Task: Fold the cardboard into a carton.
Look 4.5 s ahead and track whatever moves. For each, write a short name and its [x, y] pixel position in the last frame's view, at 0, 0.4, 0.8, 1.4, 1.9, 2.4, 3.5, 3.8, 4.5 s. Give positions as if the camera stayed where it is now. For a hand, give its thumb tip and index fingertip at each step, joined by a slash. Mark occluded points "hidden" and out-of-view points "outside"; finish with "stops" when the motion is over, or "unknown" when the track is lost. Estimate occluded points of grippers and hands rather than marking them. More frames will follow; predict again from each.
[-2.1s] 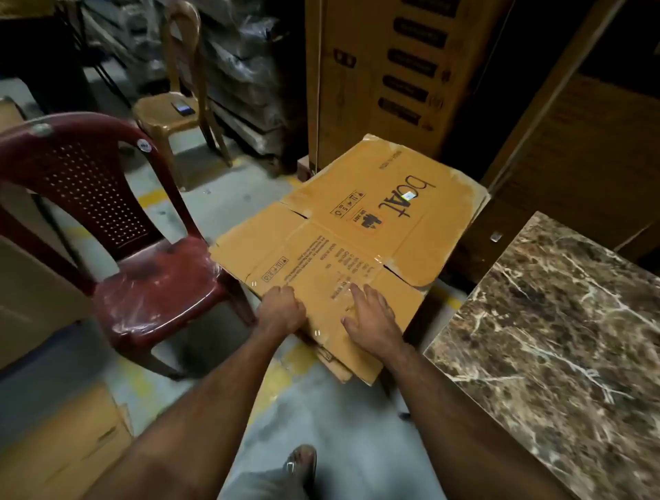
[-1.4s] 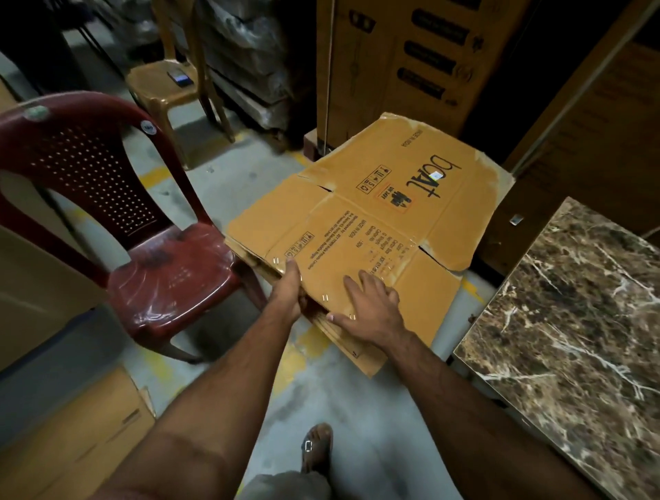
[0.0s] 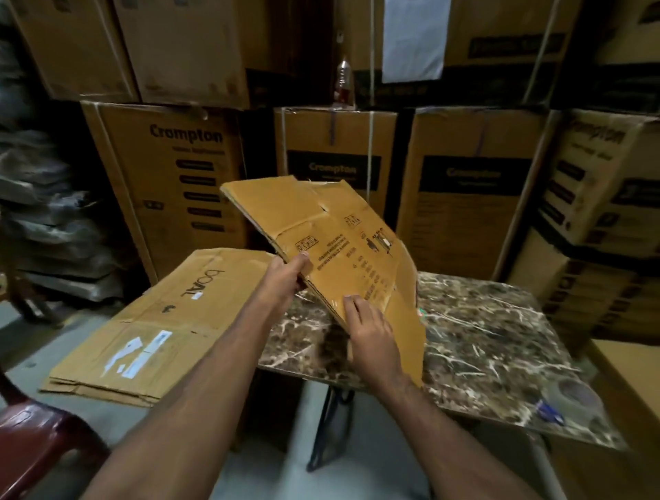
brown boAt cardboard carton: [340, 258] [380, 277] [363, 283] [349, 291] [375, 303] [387, 288] [410, 299] [408, 307] [405, 308]
left hand: [307, 255]/[306, 260] [358, 283]/[358, 280] [331, 243]/[327, 241] [336, 269]/[336, 258] [376, 249]/[368, 264] [351, 236]/[346, 241] [362, 229]/[363, 221] [348, 251]/[345, 235] [398, 291]/[381, 281]
right hand: [357, 343]/[349, 299] [352, 375]/[379, 316] [338, 379]/[362, 319] [361, 244]/[356, 217] [389, 256]/[390, 243] [400, 251]/[408, 243] [424, 260]/[445, 257] [431, 259]/[444, 268] [418, 293]/[430, 293]

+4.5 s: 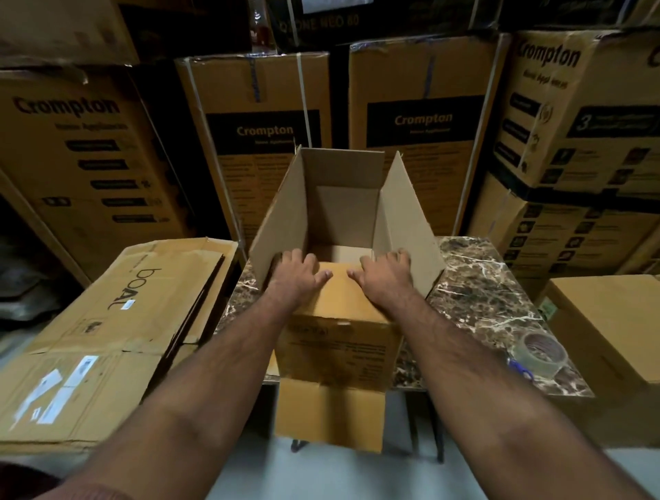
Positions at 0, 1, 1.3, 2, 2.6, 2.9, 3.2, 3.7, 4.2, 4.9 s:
brown boAt cardboard carton: [340, 289] [332, 258] [327, 252] [331, 260] [332, 266] [333, 276] [335, 282] [337, 285] [333, 261] [306, 238]
left hand: [328, 272]/[310, 262] [316, 196]/[310, 183] [310, 165]/[309, 149] [319, 219]/[326, 202] [283, 186]/[276, 175] [303, 191]/[305, 193] [316, 203]/[315, 217] [328, 251]/[303, 232] [325, 229]/[301, 218] [359, 220]/[358, 219]
right hand: [351, 271]/[366, 266] [336, 187]/[338, 156] [327, 169]/[346, 165] [333, 220]/[343, 208] [374, 180]/[383, 163] [376, 192]/[374, 193] [368, 221]/[371, 222] [353, 248]/[365, 235] [347, 228]/[358, 217] [377, 234]/[375, 232]

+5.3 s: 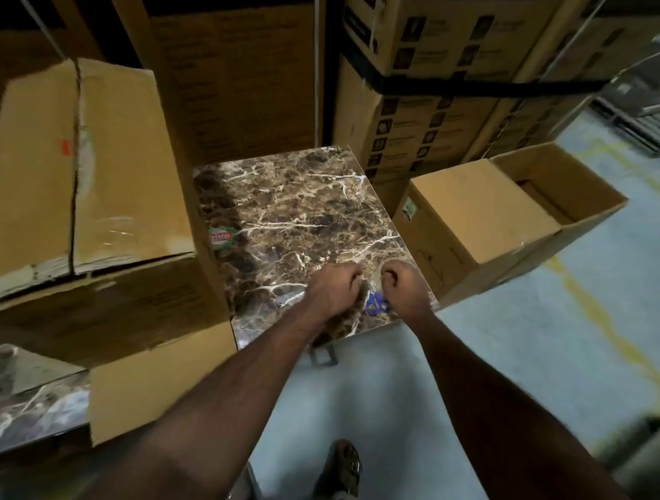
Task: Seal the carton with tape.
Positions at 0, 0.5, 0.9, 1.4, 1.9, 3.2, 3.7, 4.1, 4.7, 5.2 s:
roll of clear tape: [390, 276] [406, 275] [343, 200] [167, 129] outside outside [11, 33] [24, 41] outside outside
left hand: [356, 276]/[358, 273] [362, 282]/[362, 280] [288, 179]/[291, 185] [126, 87]/[135, 98] [24, 9]/[34, 20] [86, 68]/[86, 65] [84, 52]/[89, 59] [105, 68]/[103, 74] [109, 88]/[114, 91] [106, 67]/[116, 80]
right hand: [389, 275]/[381, 284] [392, 287]/[387, 279] [319, 211]/[314, 204] [197, 182]/[193, 146] [78, 99]/[86, 91] [65, 90]/[69, 72] [68, 92]/[74, 82] [64, 83]/[78, 65] [62, 83]/[71, 64] [71, 86]/[78, 66]

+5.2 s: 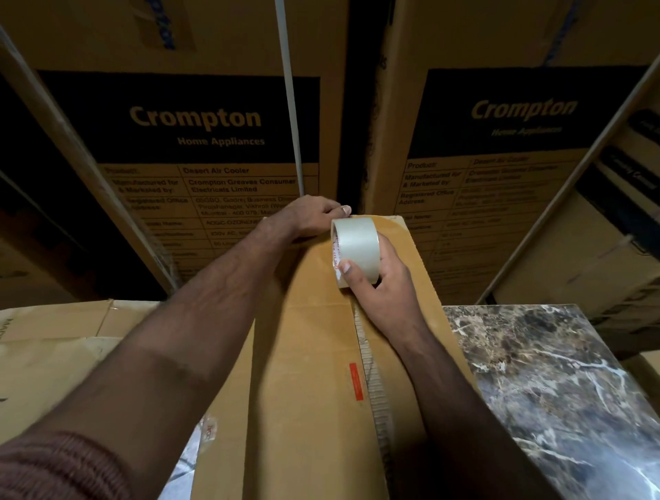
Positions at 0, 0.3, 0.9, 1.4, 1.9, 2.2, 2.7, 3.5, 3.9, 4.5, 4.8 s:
roll of clear tape: [356, 250] [351, 248] [366, 304] [379, 346] [378, 368] [393, 426] [391, 431] outside outside outside outside
left hand: [351, 207]/[345, 212] [336, 225]/[338, 213] [347, 244]/[337, 225] [350, 256]/[335, 229] [340, 291]/[340, 258] [351, 289]/[342, 257] [347, 330]/[337, 270] [348, 365]/[337, 305] [347, 355]/[338, 309] [371, 396]/[341, 353] [351, 428]/[342, 357]
right hand: [342, 259]/[354, 232] [340, 277]/[351, 260] [357, 324]/[369, 289] [373, 361]/[380, 346] [372, 405]/[378, 374] [395, 447]/[383, 418] [386, 497]/[377, 433] outside outside outside outside

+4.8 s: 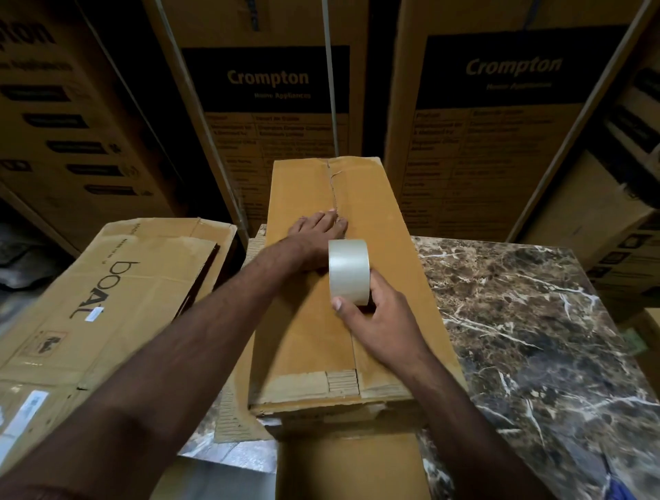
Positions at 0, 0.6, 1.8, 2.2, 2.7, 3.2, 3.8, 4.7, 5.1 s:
roll of clear tape: [349, 271] [358, 298] [368, 348] [387, 415] [382, 462] [382, 487] [367, 458] [360, 455] [365, 449]
left hand: [342, 251]/[343, 216] [344, 267]/[340, 227] [344, 304]/[344, 278] [352, 314]/[339, 288] [373, 365]/[361, 335] [381, 434]/[352, 342] [383, 419]/[364, 356] [379, 422]/[362, 345] [373, 419]/[370, 351]
right hand: [334, 297]/[342, 280] [352, 319]/[357, 307] [358, 390]/[370, 363] [369, 452]/[388, 435] outside outside [363, 475]/[371, 475] [352, 494]/[362, 480] [366, 459]/[369, 472]

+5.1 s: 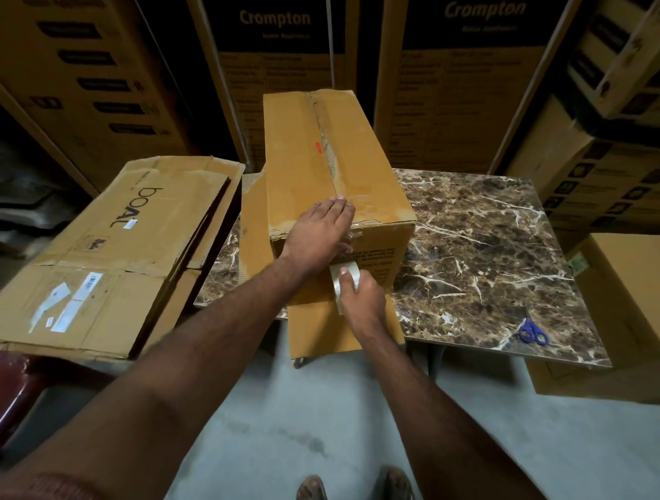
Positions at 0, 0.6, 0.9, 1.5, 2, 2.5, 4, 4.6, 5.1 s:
roll of clear tape: [345, 283] [339, 285] [349, 286] [330, 284] [330, 284] [330, 284] [338, 286] stops
blue-handled scissors: [531, 329] [531, 329] [531, 329] [517, 322] [512, 330] [449, 298] [373, 267] [368, 268] [364, 265]
left hand: [349, 245]/[348, 199] [333, 257]/[341, 212] [338, 267]/[345, 214] [484, 327]/[482, 325] [483, 323]/[484, 319] [461, 295]/[455, 281] [334, 262]/[325, 264] stops
right hand: [344, 268]/[346, 283] [336, 275]/[340, 285] [342, 282]/[344, 284] [529, 332]/[528, 322] [531, 341]/[532, 333] [460, 308]/[460, 312] [386, 276]/[380, 277] [374, 276]/[367, 279] [371, 273]/[366, 278]

